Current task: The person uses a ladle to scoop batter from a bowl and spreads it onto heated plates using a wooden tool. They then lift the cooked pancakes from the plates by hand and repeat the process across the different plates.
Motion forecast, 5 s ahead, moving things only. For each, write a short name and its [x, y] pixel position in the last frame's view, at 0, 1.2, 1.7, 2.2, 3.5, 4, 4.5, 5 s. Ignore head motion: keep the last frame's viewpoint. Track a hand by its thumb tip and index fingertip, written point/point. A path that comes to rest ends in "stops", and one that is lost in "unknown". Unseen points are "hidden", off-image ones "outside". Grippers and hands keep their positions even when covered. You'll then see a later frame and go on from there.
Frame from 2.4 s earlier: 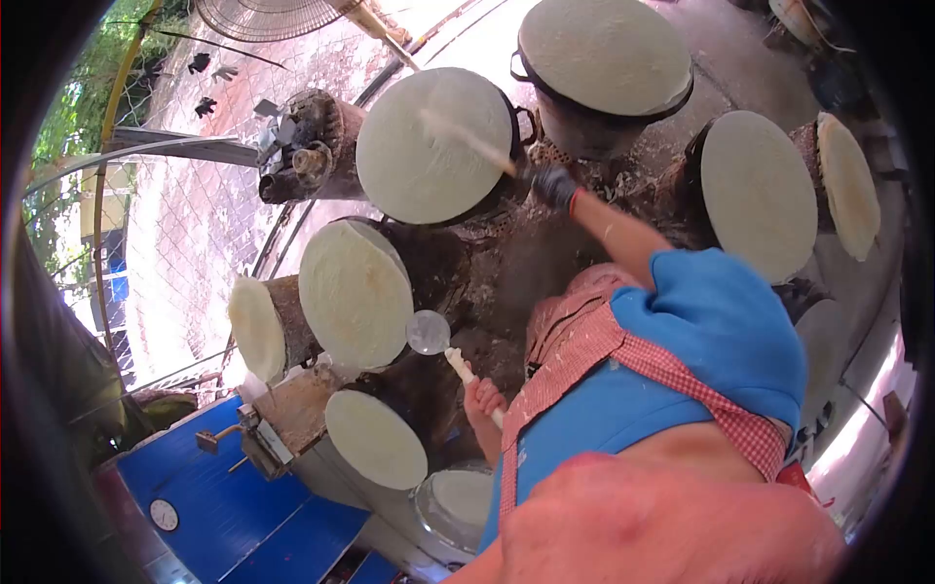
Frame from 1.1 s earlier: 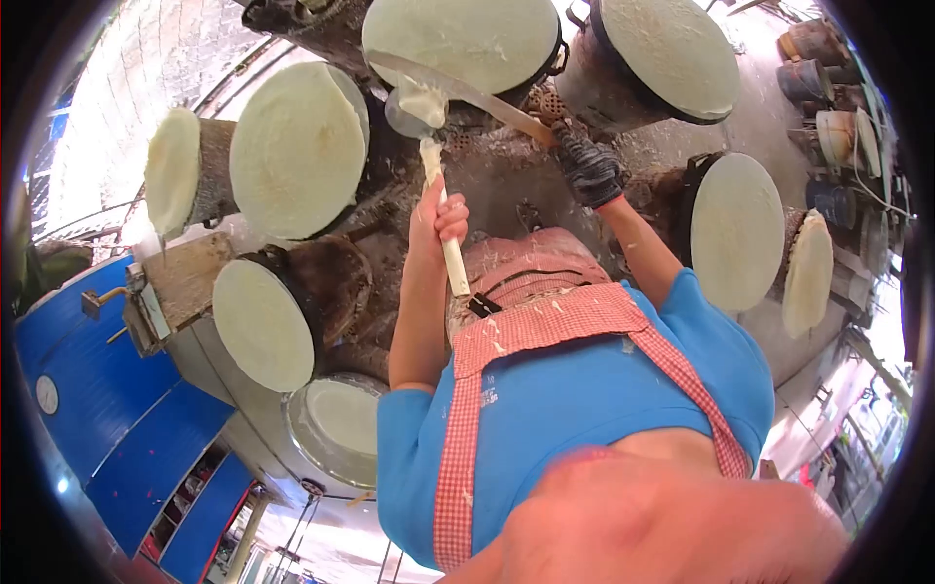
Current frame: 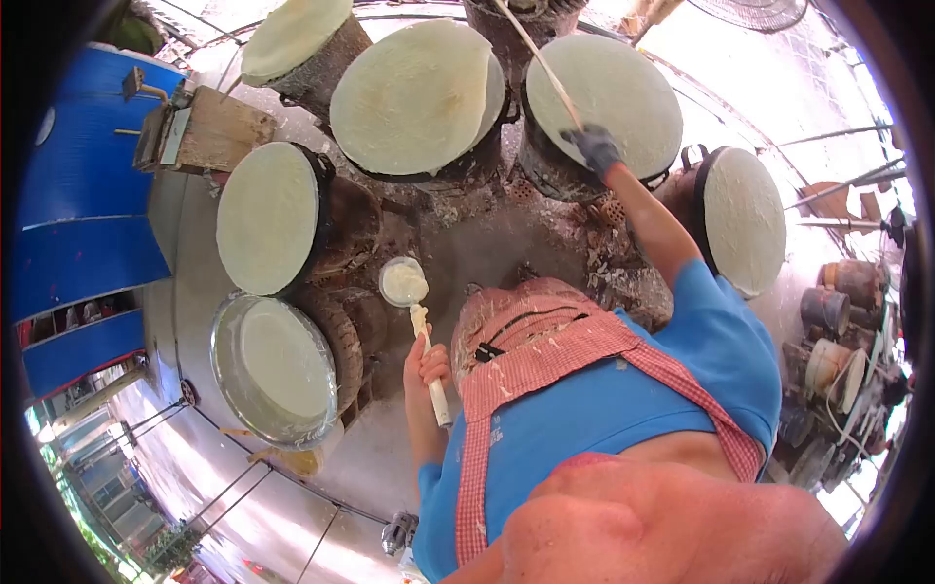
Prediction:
metal ladle with white handle: [419, 321] [343, 348] [308, 323] [276, 297] [312, 395] [235, 426] [184, 482] [237, 394]
long flat wooden spreader: [541, 61] [423, 47] [242, 24] [155, 38] [269, 364] [257, 379] [188, 410] [301, 336]
large thin round pancake: [413, 96] [382, 89] [329, 51] [296, 30] stops
left hand: [418, 336]/[427, 324] [347, 367]/[352, 354] unknown
right hand: [565, 132]/[578, 143] [409, 81]/[431, 77] unknown

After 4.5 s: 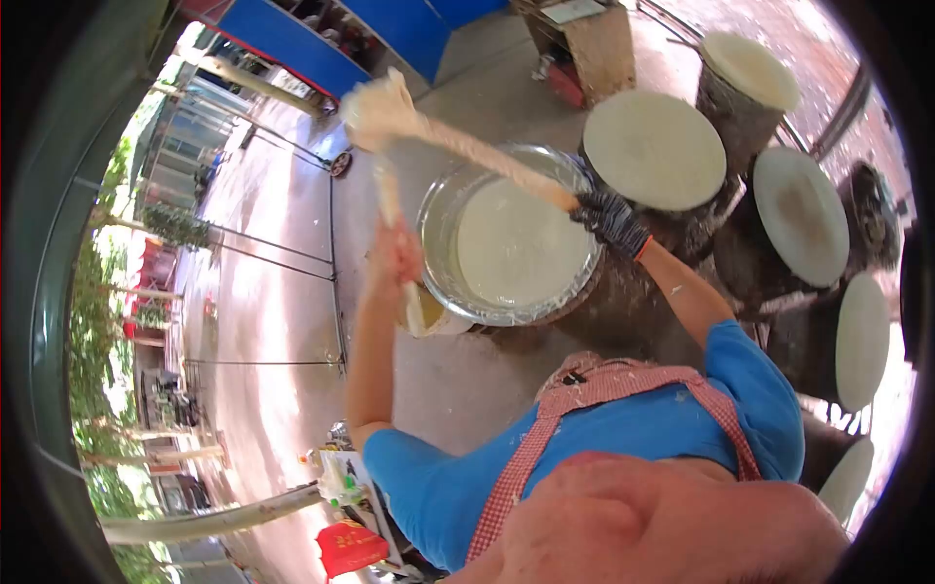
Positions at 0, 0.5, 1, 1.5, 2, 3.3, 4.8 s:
metal ladle with white handle: [386, 182] [616, 213] [827, 196] [820, 171] [757, 185] [707, 257] [641, 274]
long flat wooden spreader: [482, 153] [660, 249] [864, 293] [839, 239] [854, 240] [811, 208] [820, 303]
left hand: [404, 219]/[407, 224] [598, 228]/[614, 242] [822, 219]/[817, 209] [805, 190]/[814, 172] [741, 214]/[750, 187] [711, 291]/[703, 269] [636, 299]/[631, 294]
right hand: [578, 214]/[576, 205] [705, 323]/[705, 317] [842, 370]/[852, 359] [833, 289]/[834, 285] [838, 263]/[835, 260] [827, 262]/[827, 252] [801, 375]/[803, 367]

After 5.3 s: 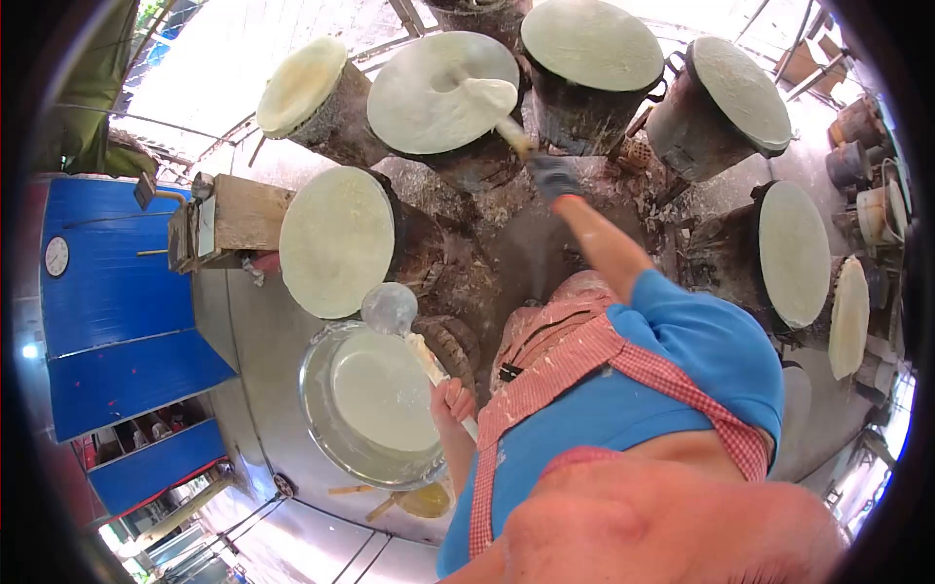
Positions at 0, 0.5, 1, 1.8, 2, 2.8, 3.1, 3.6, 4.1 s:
metal ladle with white handle: [419, 347] [435, 306] [451, 258] [437, 270] [426, 270] [435, 132] [444, 182] [471, 257] [486, 340]
long flat wooden spreader: [497, 117] [453, 140] [506, 84] [466, 100] [491, 29] [477, 117] [469, 141] [447, 156] [445, 202]
left hand: [438, 382]/[437, 366] [454, 343]/[463, 365] [472, 286]/[468, 269] [449, 295]/[449, 291] [437, 297]/[438, 277] [447, 134]/[443, 147] [444, 200]/[455, 196] [488, 285]/[487, 265] [501, 351]/[496, 339]
right hand: [526, 163]/[524, 160] [511, 145]/[510, 145] [544, 112]/[542, 111] [515, 124]/[515, 124] [519, 71]/[519, 68] [534, 141]/[528, 131] [549, 162]/[544, 147] [526, 153]/[523, 144] [518, 167]/[510, 153]

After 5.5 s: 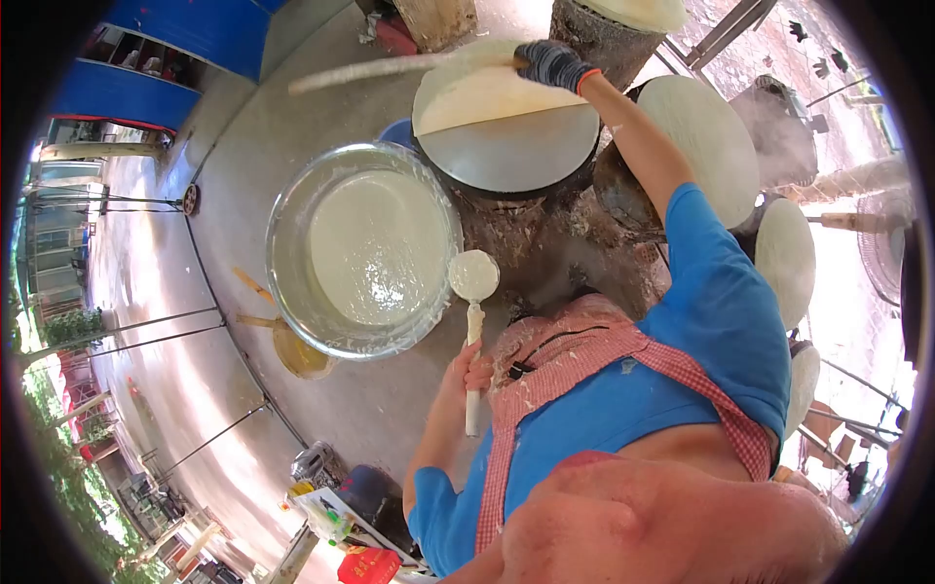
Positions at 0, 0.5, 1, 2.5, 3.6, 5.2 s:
metal ladle with white handle: [475, 315] [540, 251] [570, 173] [374, 307] [254, 336] [427, 90]
long flat wooden spreader: [402, 66] outside [710, 0] [391, 253] [362, 263] [524, 83]
large thin round pancake: [494, 88] outside outside outside stops
left hand: [473, 340]/[472, 362] [548, 286]/[559, 300] [577, 201]/[587, 190] [385, 309]/[381, 313] [241, 344]/[247, 347] [432, 142]/[416, 108]
right hand: [518, 71]/[521, 57] outside [680, 10]/[679, 12] [436, 245]/[442, 231] [444, 275]/[454, 263] [559, 136]/[558, 131]

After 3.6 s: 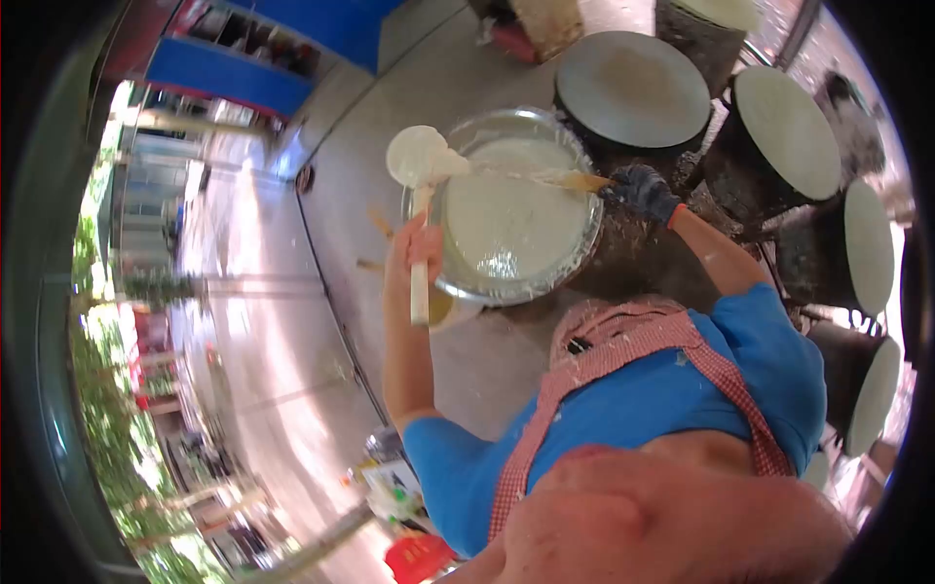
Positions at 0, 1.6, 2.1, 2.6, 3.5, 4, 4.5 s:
metal ladle with white handle: [422, 201] [573, 54] [564, 136] [563, 170] [582, 213] [582, 249] [587, 265]
long flat wooden spreader: [526, 174] [645, 61] [692, 73] [633, 74] [637, 85] [629, 60] [606, 56]
left hand: [404, 209]/[413, 211] [581, 95]/[565, 67] [568, 179]/[555, 147] [586, 199]/[558, 190] [608, 229]/[602, 236] [609, 262]/[608, 272] [608, 280]/[609, 292]
right hand: [601, 188]/[607, 183] [678, 105]/[676, 103] [693, 109]/[693, 109] [682, 110]/[679, 105] [685, 80]/[679, 77] [677, 67]/[672, 64] [679, 67]/[674, 64]

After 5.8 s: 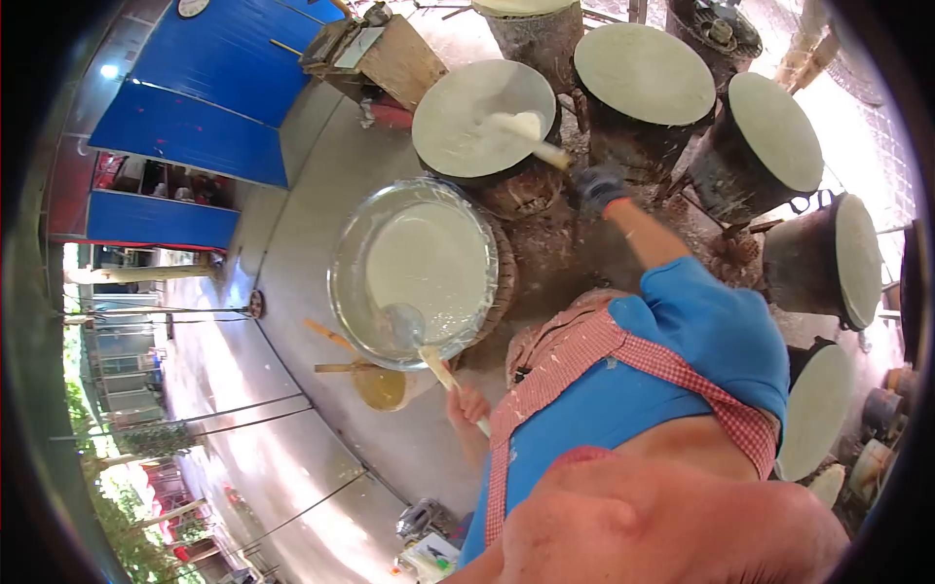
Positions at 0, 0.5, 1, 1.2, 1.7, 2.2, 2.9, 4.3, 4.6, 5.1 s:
metal ladle with white handle: [430, 356] [464, 297] [483, 280] [485, 281] [453, 285] [440, 189] [504, 187] [799, 327] [792, 317] [777, 307]
long flat wooden spreader: [526, 137] [534, 99] [519, 61] [485, 119] [532, 92] [528, 119] [551, 165] [756, 431] [797, 379] [865, 352]
left hand: [455, 387]/[452, 368] [479, 334]/[479, 316] [511, 307]/[503, 296] [497, 306]/[492, 295] [459, 305]/[461, 289] [450, 202]/[445, 213] [501, 204]/[502, 218] [792, 314]/[793, 333] [782, 307]/[787, 321] [766, 298]/[764, 294]
right hand: [568, 182]/[569, 179] [565, 140]/[560, 136] [537, 89]/[539, 88] [541, 129]/[543, 127] [562, 127]/[560, 124] [571, 124]/[568, 116] [608, 219]/[609, 200] [707, 471]/[710, 481] [757, 445]/[766, 445] [838, 433]/[838, 435]

